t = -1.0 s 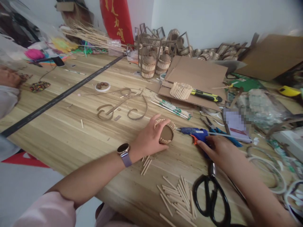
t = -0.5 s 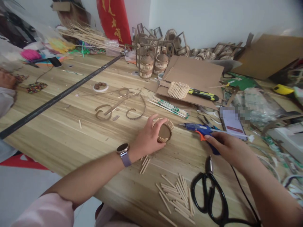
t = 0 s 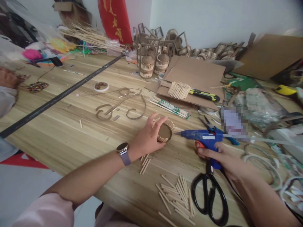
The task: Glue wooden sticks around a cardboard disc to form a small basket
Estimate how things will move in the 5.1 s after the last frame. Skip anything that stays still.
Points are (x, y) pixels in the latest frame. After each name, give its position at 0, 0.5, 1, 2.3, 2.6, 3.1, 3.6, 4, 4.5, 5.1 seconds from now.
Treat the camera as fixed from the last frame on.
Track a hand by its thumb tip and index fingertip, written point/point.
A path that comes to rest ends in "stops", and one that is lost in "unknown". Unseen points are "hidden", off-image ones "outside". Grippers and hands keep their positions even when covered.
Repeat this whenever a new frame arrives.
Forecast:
blue hot glue gun: (207, 138) (198, 145) (195, 147) (194, 147) (194, 147) (202, 139) (201, 138) stops
right hand: (196, 149)/(198, 149) (189, 150)/(188, 152) (186, 151)/(185, 152) (186, 151)/(185, 152) (187, 152)/(185, 153) (192, 144)/(193, 150) unknown

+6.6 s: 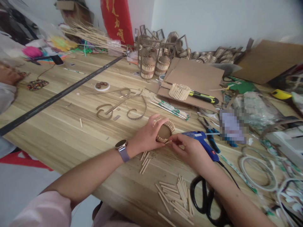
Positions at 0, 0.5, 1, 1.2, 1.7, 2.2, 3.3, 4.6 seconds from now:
blue hot glue gun: (200, 138) (200, 138) (200, 138) (200, 138) (200, 138) (200, 138) (197, 147) (193, 148)
right hand: (171, 142)/(168, 144) (169, 142)/(168, 143) (169, 141)/(167, 143) (169, 142)/(166, 143) (197, 135)/(196, 135) (199, 146)/(200, 144) (186, 152)/(182, 149) (184, 151)/(180, 149)

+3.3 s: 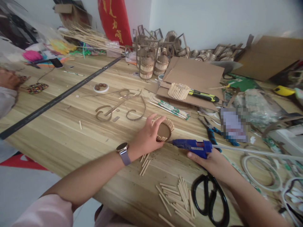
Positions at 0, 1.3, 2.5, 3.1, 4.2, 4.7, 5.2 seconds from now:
blue hot glue gun: (197, 148) (193, 149) (200, 139) stops
short wooden stick: hidden hidden hidden hidden hidden (175, 149) (168, 141)
right hand: (186, 152)/(183, 149) (184, 152)/(181, 149) (204, 144)/(206, 144) (166, 209)/(169, 215) (174, 193)/(164, 193) (179, 149)/(178, 153) (171, 141)/(169, 145)

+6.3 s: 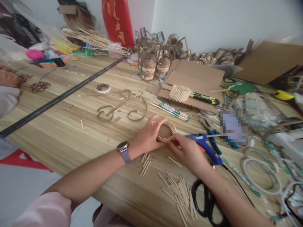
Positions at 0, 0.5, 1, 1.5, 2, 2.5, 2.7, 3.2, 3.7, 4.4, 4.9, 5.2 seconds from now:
blue hot glue gun: (202, 141) (202, 141) (201, 140) (210, 144) (202, 149) (197, 151) (197, 151) (196, 152) (196, 152) (195, 152) (208, 149) (219, 137)
right hand: (169, 141)/(169, 145) (193, 139)/(192, 139) (200, 146)/(201, 147) (199, 151)/(198, 154) (189, 154)/(185, 152) (186, 155)/(180, 151) (186, 156)/(183, 155) (186, 155)/(182, 154) (185, 154)/(181, 153) (186, 154)/(181, 153) (192, 152)/(190, 151) (210, 139)/(207, 143)

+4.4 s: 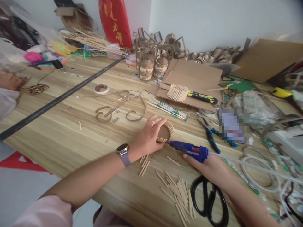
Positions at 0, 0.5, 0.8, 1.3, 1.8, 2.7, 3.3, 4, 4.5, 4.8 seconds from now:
blue hot glue gun: (193, 151) (205, 148) (217, 135) (197, 134) (197, 134) (197, 134) (197, 134) (197, 134) (198, 135) (206, 133)
short wooden stick: (173, 161) (173, 161) (173, 161) (173, 161) (171, 153) (167, 140) (166, 142) hidden hidden hidden
right hand: (185, 154)/(180, 153) (191, 151)/(189, 150) (208, 138)/(206, 142) (192, 153)/(190, 155) (177, 159)/(168, 159) (170, 142)/(167, 143) (169, 141)/(167, 143) (182, 137)/(178, 135) (194, 142)/(199, 142) (202, 140)/(209, 146)

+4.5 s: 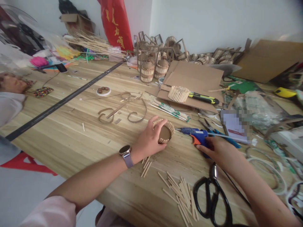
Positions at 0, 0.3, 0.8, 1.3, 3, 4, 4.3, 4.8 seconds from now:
blue hot glue gun: (200, 136) (208, 133) (212, 141) (198, 149) (194, 150) (201, 138) stops
right hand: (196, 143)/(201, 143) (204, 141)/(211, 147) (200, 151)/(203, 155) (188, 155)/(186, 154) (187, 154)/(186, 159) (205, 145)/(207, 147) (172, 174)/(171, 180) (159, 173)/(152, 176)

